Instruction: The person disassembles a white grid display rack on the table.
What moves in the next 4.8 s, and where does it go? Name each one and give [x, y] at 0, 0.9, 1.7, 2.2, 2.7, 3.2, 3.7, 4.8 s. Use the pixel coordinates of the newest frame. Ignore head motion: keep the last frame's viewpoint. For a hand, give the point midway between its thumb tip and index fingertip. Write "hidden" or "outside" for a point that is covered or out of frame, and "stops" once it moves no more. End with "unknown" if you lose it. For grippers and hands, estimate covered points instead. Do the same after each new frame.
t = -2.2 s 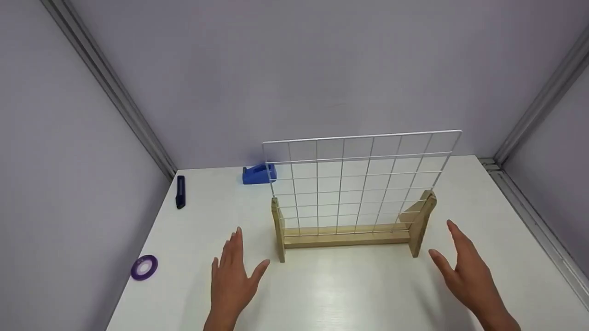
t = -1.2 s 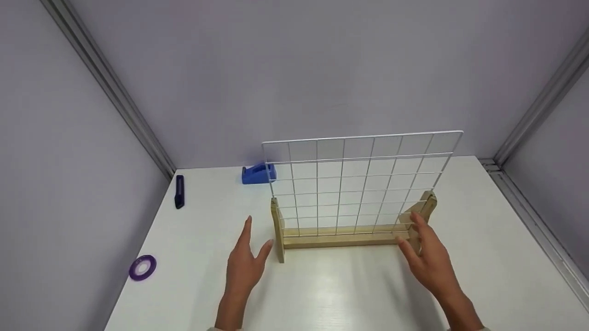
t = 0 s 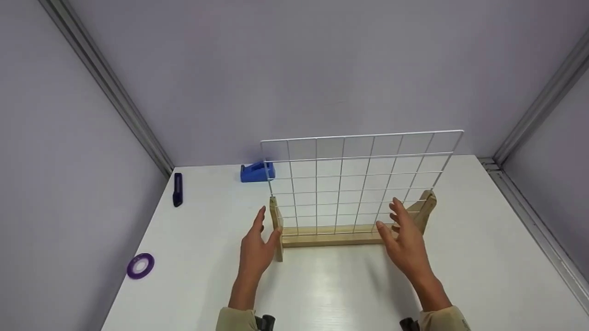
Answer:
right hand: [384, 208] [374, 200] [369, 195] [367, 192] [366, 189] stops

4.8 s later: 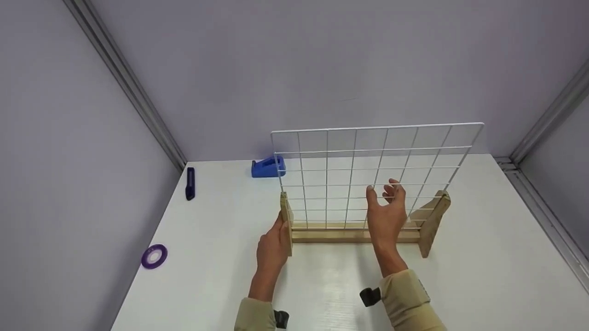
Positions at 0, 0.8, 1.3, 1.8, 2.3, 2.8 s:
white wire grid panel: [365, 183] [368, 175] [369, 170] [369, 166] [372, 163] [372, 160]
right hand: [378, 183] [382, 174] [383, 170] [383, 167] [386, 164] [385, 162]

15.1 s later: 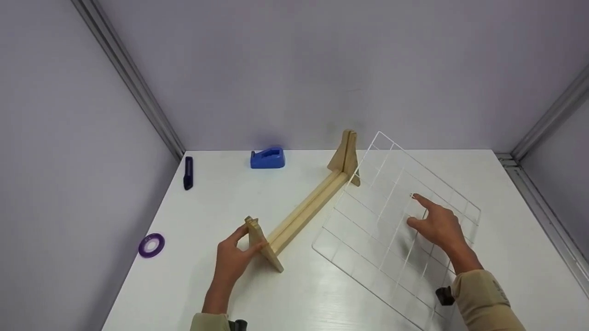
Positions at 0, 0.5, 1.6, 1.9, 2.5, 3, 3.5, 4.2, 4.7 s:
white wire grid panel: [401, 225] [401, 230] [396, 237] [394, 238] [396, 243] stops
left hand: [263, 229] [266, 231] [266, 238] stops
right hand: [412, 204] [411, 210] [402, 216] [400, 219] [398, 225] [399, 227] [400, 227] [403, 226] [405, 224]

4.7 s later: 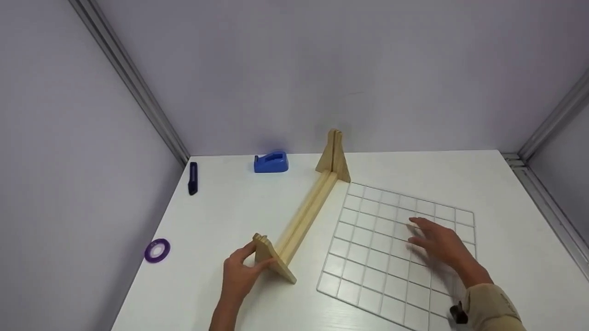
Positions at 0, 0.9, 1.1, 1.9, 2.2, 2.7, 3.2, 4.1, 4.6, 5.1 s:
wooden rack stand: [307, 214] [307, 214] [307, 214] [304, 217] [302, 217] [296, 217] stops
left hand: [270, 246] [273, 248] [273, 249] [273, 258] [273, 261] [273, 265] [273, 267] [274, 268] [277, 266] [279, 269]
right hand: [408, 226] [429, 256] [428, 256] [424, 254] [424, 252] [422, 247] [420, 244] [434, 243] [430, 255] [428, 253]

